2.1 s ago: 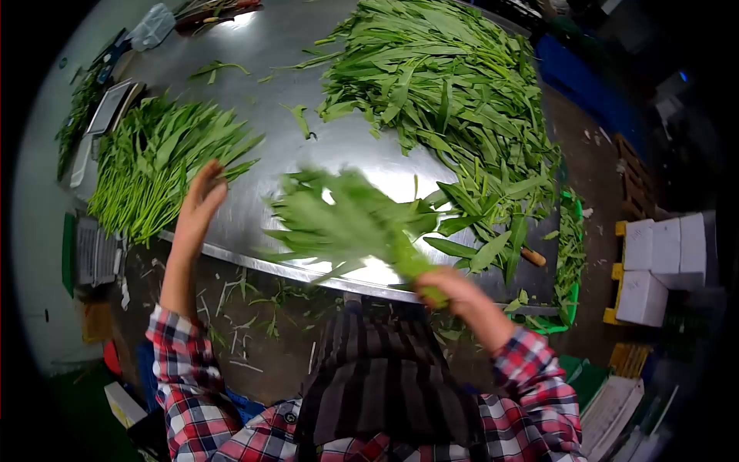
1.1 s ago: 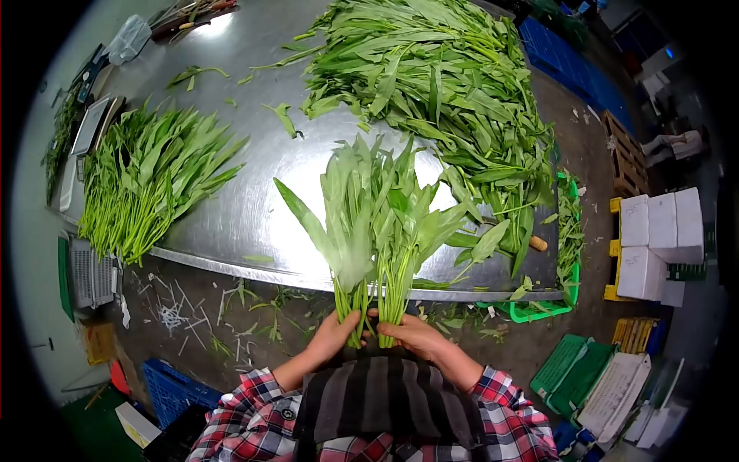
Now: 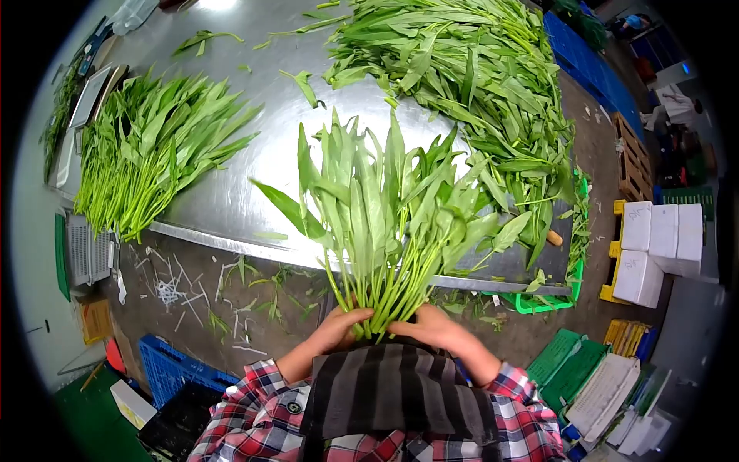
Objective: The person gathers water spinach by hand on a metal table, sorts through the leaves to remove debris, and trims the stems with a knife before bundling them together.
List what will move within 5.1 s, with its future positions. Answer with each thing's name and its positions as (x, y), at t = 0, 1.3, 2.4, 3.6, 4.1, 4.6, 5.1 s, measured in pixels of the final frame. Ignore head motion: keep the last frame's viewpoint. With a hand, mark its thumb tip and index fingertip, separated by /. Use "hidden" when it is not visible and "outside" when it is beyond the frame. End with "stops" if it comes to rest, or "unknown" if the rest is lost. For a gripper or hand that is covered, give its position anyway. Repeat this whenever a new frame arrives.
bunch of water spinach: (379, 225) (386, 220) (392, 216) (396, 217) (399, 212) (403, 220) (385, 218)
left hand: (369, 311)/(377, 295) (368, 291)/(377, 296) (385, 298)/(385, 296) (393, 299)/(396, 300) (389, 292)/(395, 292) (390, 294)/(398, 297) (396, 318)/(403, 312)
right hand: (394, 327)/(393, 309) (363, 356)/(353, 352) (378, 344)/(376, 337) (385, 354)/(375, 346) (428, 361)/(408, 343) (389, 336)/(394, 329) (409, 302)/(397, 305)

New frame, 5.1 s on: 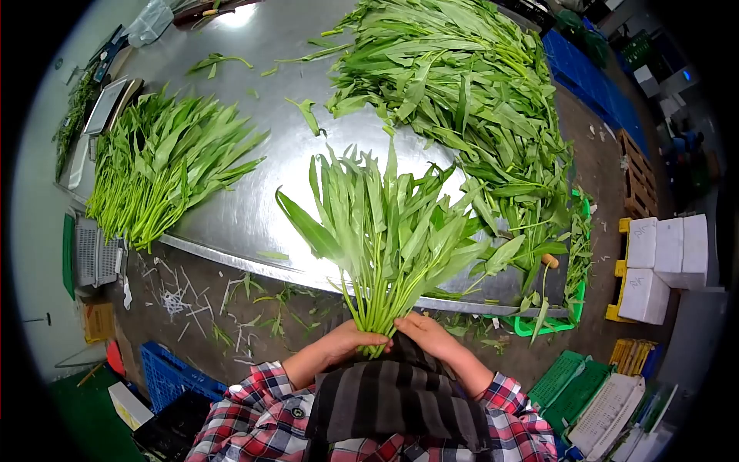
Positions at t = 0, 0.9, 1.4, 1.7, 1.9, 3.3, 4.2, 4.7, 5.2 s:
bunch of water spinach: (379, 243) (366, 241) (366, 236) (368, 236) (368, 238) (365, 242) (360, 251) (368, 234) (391, 228)
left hand: (385, 336)/(393, 331) (372, 313)/(394, 312) (375, 328)/(389, 316) (376, 325)/(391, 314) (374, 317)/(392, 316) (367, 318)/(379, 322) (346, 322)/(373, 323) (358, 320)/(366, 315) (319, 299)/(317, 287)
right hand: (399, 322)/(389, 325) (406, 311)/(410, 292) (394, 297)/(400, 300) (395, 290)/(400, 292) (404, 312)/(402, 308) (388, 366)/(381, 361) (381, 314)/(367, 322) (376, 328)/(369, 329) (339, 300)/(323, 316)

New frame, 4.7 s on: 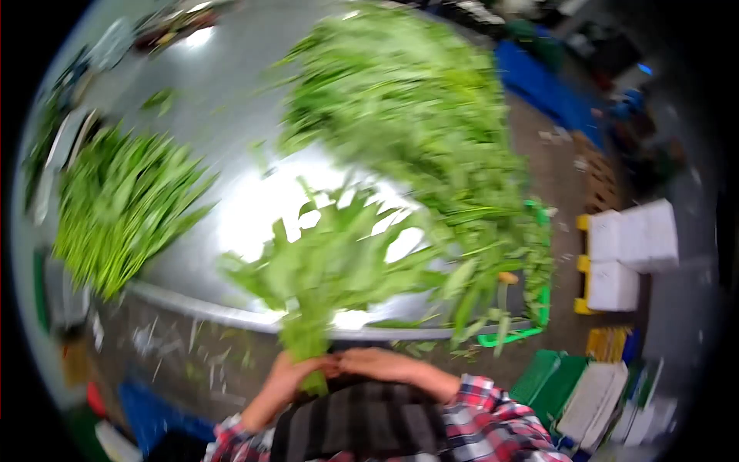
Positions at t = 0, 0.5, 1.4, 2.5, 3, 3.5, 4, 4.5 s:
bunch of water spinach: (323, 277) (346, 267) (305, 318) (288, 315) (167, 283) (75, 129) (220, 195) (254, 178)
left hand: (324, 360)/(331, 353) (285, 340)/(281, 330) (280, 402)/(286, 399) (264, 406)/(267, 404) (187, 405)/(185, 389) (88, 179)/(88, 167) (164, 208)/(199, 185) (223, 227)/(244, 219)
right hand: (342, 364)/(336, 365) (303, 343)/(290, 357) (381, 307)/(374, 307) (435, 223)/(433, 216) (298, 214)/(292, 191) (205, 151)/(205, 144) (369, 33)/(358, 38) (443, 134)/(432, 137)

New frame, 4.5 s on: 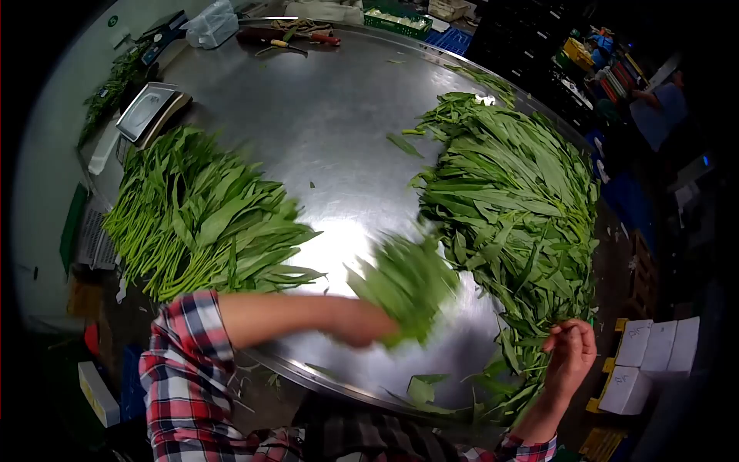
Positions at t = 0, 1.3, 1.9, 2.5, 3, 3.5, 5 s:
bunch of water spinach: (402, 291) (363, 361) (363, 363) (351, 369) (353, 365) (353, 366) (343, 366)
left hand: (361, 333)/(381, 326) (344, 420)/(363, 410) (354, 425)/(371, 411) (347, 428)/(371, 414) (369, 434)/(373, 419) (348, 424)/(339, 412) (309, 418)/(315, 416)
right hand: (581, 328)/(571, 324) (406, 409)/(407, 414) (388, 398)/(381, 402) (373, 406)/(384, 417) (341, 400)/(355, 398) (336, 392)/(345, 397) (344, 409)/(349, 413)

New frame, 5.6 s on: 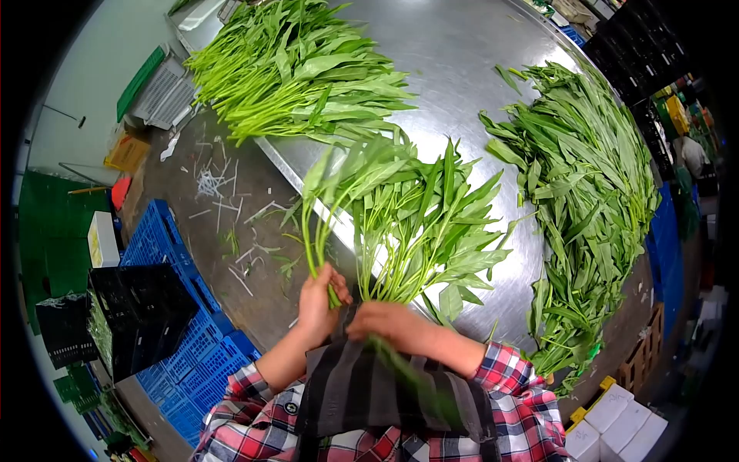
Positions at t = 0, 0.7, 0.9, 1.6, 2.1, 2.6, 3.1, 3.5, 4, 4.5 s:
bunch of water spinach: (395, 225) (394, 228) (400, 227) (395, 224) (395, 222) (410, 228) (409, 232) (412, 231) (398, 230) (392, 222)
left hand: (327, 265)/(334, 274) (330, 279)/(335, 279) (349, 285)/(359, 280) (334, 270)/(339, 273) (366, 287)/(368, 278) (370, 293)/(376, 289) (366, 267)/(372, 269) (381, 287)/(383, 292) (354, 290)/(370, 285) (372, 303)/(383, 293)
right hand: (358, 322)/(355, 316) (366, 284)/(373, 285) (357, 279)/(364, 290) (370, 304)/(363, 294) (387, 271)/(386, 261) (381, 313)/(377, 307) (405, 352)/(406, 342) (471, 313)/(478, 309) (412, 287)/(417, 303) (383, 273)/(383, 282)

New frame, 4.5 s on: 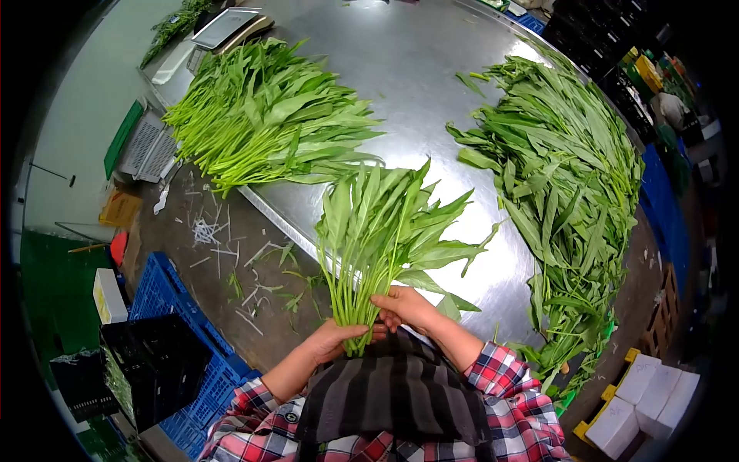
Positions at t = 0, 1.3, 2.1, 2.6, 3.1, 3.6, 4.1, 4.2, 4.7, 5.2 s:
bunch of water spinach: (375, 248) (366, 236) (371, 242) (349, 217) (405, 231) (412, 234) (409, 238) (409, 239) (408, 243) (406, 236)
left hand: (368, 327)/(378, 316) (353, 329)/(356, 322) (348, 326)/(355, 324) (342, 303)/(345, 293) (329, 281)/(331, 261) (330, 286)/(343, 256) (334, 284)/(347, 256) (333, 284)/(347, 256) (332, 301)/(349, 258) (322, 294)/(337, 252)
right hand: (375, 297)/(377, 306) (364, 246)/(364, 230) (359, 242)/(356, 238) (449, 289)/(449, 274) (370, 346)/(364, 339) (384, 309)/(383, 275) (386, 333)/(385, 297) (386, 333)/(385, 297) (390, 329)/(386, 296) (368, 282)/(367, 278)

